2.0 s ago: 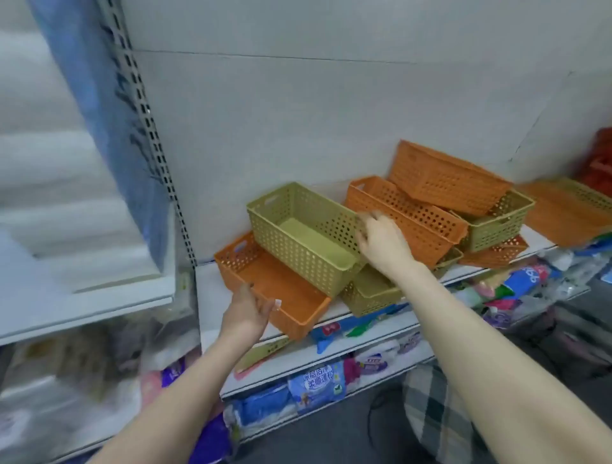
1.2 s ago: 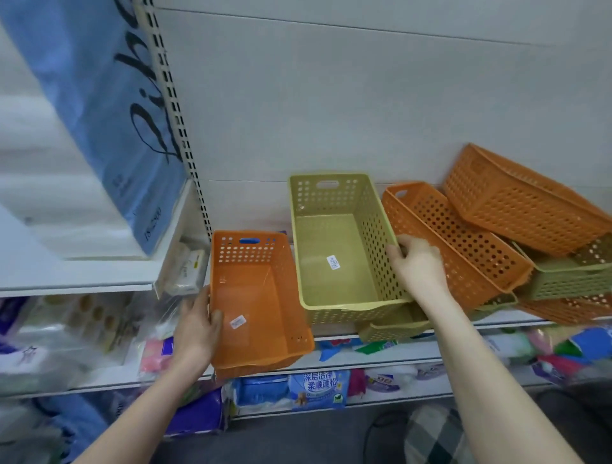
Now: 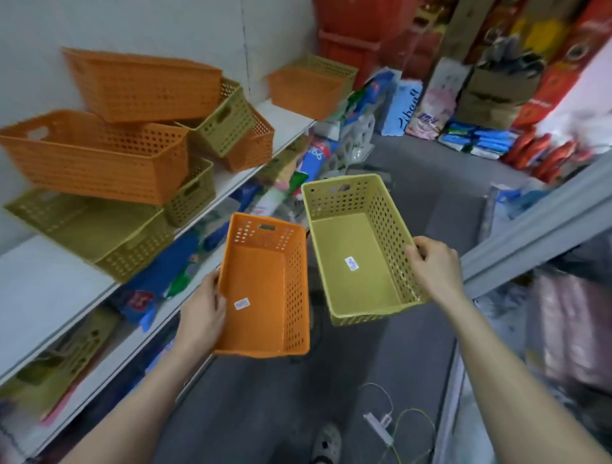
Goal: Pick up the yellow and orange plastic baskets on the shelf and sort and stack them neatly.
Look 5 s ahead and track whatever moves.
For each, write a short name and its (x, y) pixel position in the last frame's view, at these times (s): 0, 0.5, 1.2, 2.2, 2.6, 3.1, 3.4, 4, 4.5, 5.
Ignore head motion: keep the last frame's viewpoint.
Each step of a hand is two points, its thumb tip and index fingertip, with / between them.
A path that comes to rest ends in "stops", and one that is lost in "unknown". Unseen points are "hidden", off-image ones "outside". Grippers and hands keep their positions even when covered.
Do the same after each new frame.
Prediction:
orange plastic basket: (265, 285) (343, 169) (335, 70) (317, 42) (322, 45) (319, 47) (320, 46) (320, 49) (308, 77) (298, 84)
yellow plastic basket: (361, 247) (425, 174) (390, 82) (321, 57) (320, 64) (323, 55) (319, 77) (306, 78) stops
orange plastic basket stack: (306, 91) (306, 91) (306, 91) (306, 91) (306, 91) (306, 91) (306, 91) (306, 91) (318, 123) (304, 135)
left hand: (220, 292)/(222, 273) (313, 173)/(310, 164) (316, 79)/(307, 75) (306, 52)/(298, 51) (310, 56)/(304, 51) (307, 57)/(299, 54) (308, 55)/(300, 53) (311, 51)/(303, 58) (313, 94)/(309, 99) (295, 103)/(292, 106)
right hand: (411, 247)/(414, 261) (463, 168)/(460, 174) (420, 67)/(418, 74) (344, 29)/(341, 32) (347, 39)/(341, 41) (347, 24)/(339, 25) (346, 54)/(338, 55) (318, 48)/(314, 50) (312, 74)/(309, 79) (299, 78)/(289, 76)

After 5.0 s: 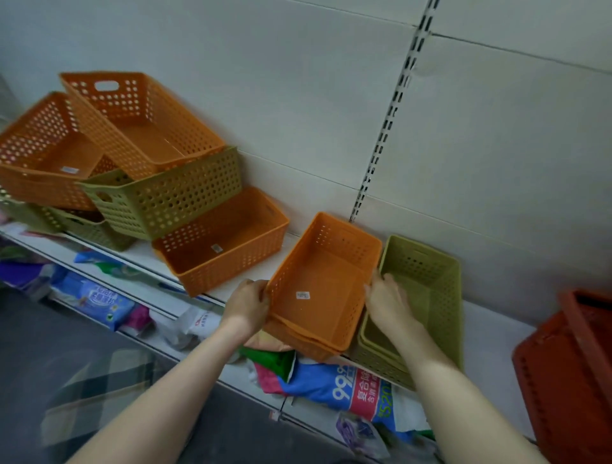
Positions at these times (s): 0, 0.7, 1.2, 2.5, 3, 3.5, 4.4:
orange plastic basket: (322, 282) (289, 260) (289, 260) (289, 260) (289, 260) hidden hidden
orange plastic basket: (143, 124) (143, 124) (125, 124) (320, 174) (307, 258) (299, 266) (203, 251)
yellow plastic basket: (167, 196) (167, 196) (160, 207) (156, 189) (156, 189) (156, 189) (146, 183)
orange plastic basket stack: (304, 340) (284, 331) stops
left hand: (265, 289)/(274, 290) (172, 227)/(180, 209) (120, 213)/(125, 192) (263, 210)/(267, 193) (253, 249)/(271, 271) (264, 271)/(275, 277) (124, 194)/(116, 180)
right hand: (367, 283)/(373, 269) (283, 211)/(280, 196) (128, 158)/(134, 159) (356, 213)/(379, 207) (365, 266)/(365, 265) (350, 275)/(357, 270) (212, 241)/(247, 240)

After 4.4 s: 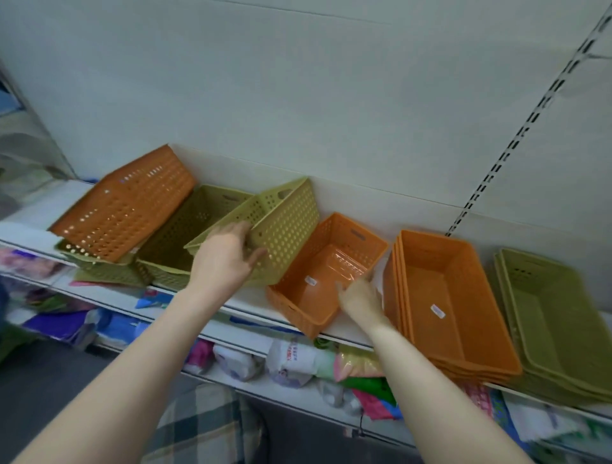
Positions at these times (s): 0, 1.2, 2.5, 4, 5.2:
orange plastic basket: (327, 273) (502, 271) (417, 279) (412, 279) (412, 279)
yellow plastic basket: (266, 230) (322, 275) (335, 280) (604, 293) outside
yellow plastic basket stack: (545, 383) (545, 383) (545, 383) (545, 383) (610, 362)
left hand: (265, 249)/(251, 234) (341, 328)/(335, 324) (307, 295)/(298, 268) (546, 348)/(528, 332) (588, 331)/(582, 309)
right hand: (338, 282)/(367, 275) (583, 289)/(575, 276) (453, 286)/(460, 282) outside outside

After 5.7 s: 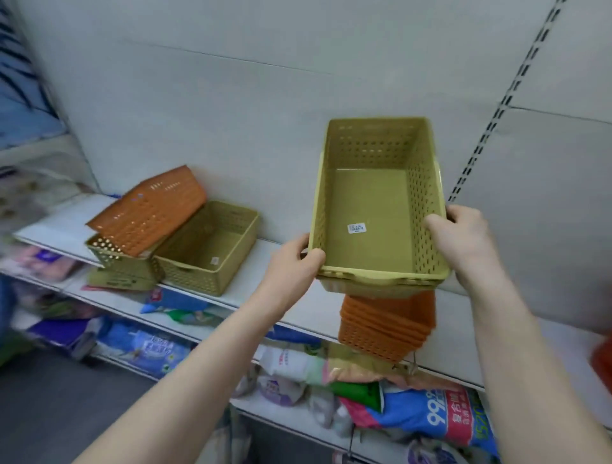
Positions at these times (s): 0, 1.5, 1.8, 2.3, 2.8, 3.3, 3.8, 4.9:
orange plastic basket: (148, 210) (147, 208) (156, 210) (278, 199) (420, 251) (393, 277) (407, 277) (407, 277)
yellow plastic basket: (380, 199) (267, 256) stops
yellow plastic basket: (210, 247) (210, 247) (210, 247) (210, 247) (210, 247) (210, 247) (210, 247) (185, 246)
yellow plastic basket stack: (378, 287) (255, 306) stops
left hand: (317, 256)/(334, 251) (108, 228)/(113, 210) (107, 225)/(118, 215) (176, 209)/(180, 191) (339, 270)/(340, 262) (354, 268)/(361, 279) (299, 264)/(308, 250) (170, 235)/(183, 232)
right hand: (429, 221)/(423, 227) (173, 186)/(182, 185) (153, 184)/(165, 193) (285, 199)/(296, 192) (455, 264)/(461, 251) (426, 299)/(427, 288) (388, 251)/(397, 225) (207, 225)/(213, 234)

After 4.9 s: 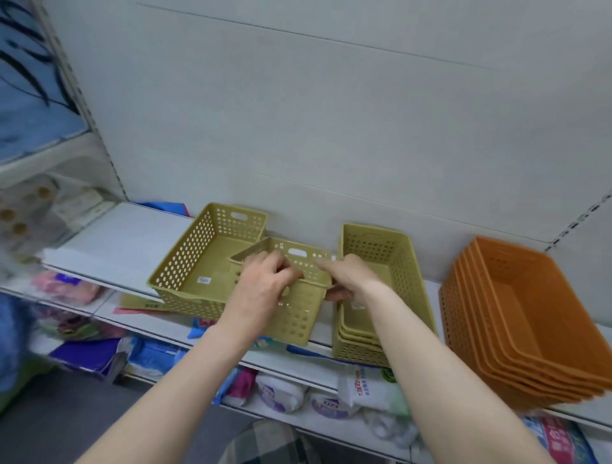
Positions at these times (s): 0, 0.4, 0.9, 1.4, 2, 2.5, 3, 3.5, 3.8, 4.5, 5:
orange plastic basket: (535, 311) (535, 311) (535, 311) (535, 311) (535, 311) (535, 311) (535, 311) (535, 311) (535, 311) (535, 311) (474, 289)
yellow plastic basket: (287, 287) (323, 213) (387, 276) (360, 267) (336, 259) (336, 259) (336, 259) hidden hidden hidden hidden
yellow plastic basket: (206, 258) (206, 258) (206, 258) (206, 258) (218, 259) (262, 196) (362, 244) (351, 257) stops
orange plastic basket stack: (497, 368) (497, 368) (497, 368) (497, 368) (497, 368) (497, 368) (497, 368) (497, 368) (497, 368) (497, 368) (468, 365)
yellow plastic basket stack: (363, 349) (363, 349) (363, 349) (356, 337) (336, 329) (336, 329) (336, 329) (351, 331) (351, 335) (359, 340) (359, 340)
left hand: (287, 284)/(296, 276) (251, 254)/(243, 231) (346, 269)/(349, 287) (327, 282)/(330, 278) (178, 285)/(163, 267) (181, 225)/(212, 228) (297, 247)/(304, 257) (323, 267)/(331, 256) (322, 269)/(329, 264) (359, 293)/(366, 263) (484, 315)/(472, 305)
right hand: (317, 262)/(324, 272) (378, 221)/(372, 215) (435, 286)/(428, 282) (396, 285)/(395, 273) (236, 264)/(250, 261) (304, 213)/(307, 203) (411, 258)/(406, 251) (405, 279)/(400, 264) (401, 281)/(398, 266) (543, 309)/(551, 283) (535, 321)/(531, 293)

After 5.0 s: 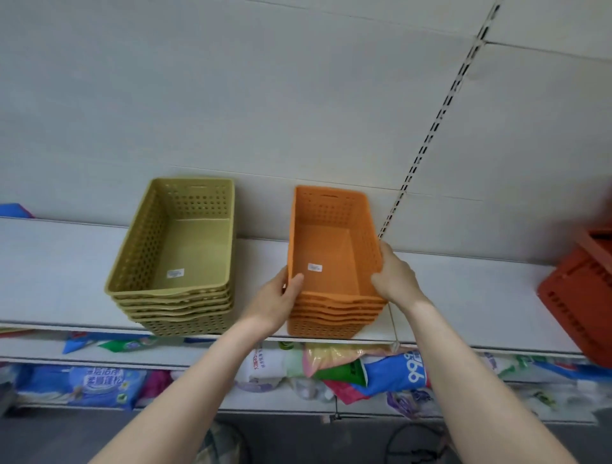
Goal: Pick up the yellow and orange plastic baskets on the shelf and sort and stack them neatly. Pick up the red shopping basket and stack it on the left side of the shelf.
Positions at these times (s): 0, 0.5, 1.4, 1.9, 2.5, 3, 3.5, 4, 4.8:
orange plastic basket: (335, 246) (319, 246) (341, 238) stops
orange plastic basket stack: (330, 320) (323, 321) (324, 292) (324, 292) (324, 292) (324, 292) (324, 292) (324, 292) hidden
red shopping basket: (579, 301) (579, 301) (579, 301) (579, 301) (609, 329) outside stops
left hand: (303, 273)/(304, 264) (294, 278)/(292, 259) outside outside outside outside outside outside outside
right hand: (367, 268)/(368, 242) (370, 258)/(367, 246) outside outside outside outside outside outside outside

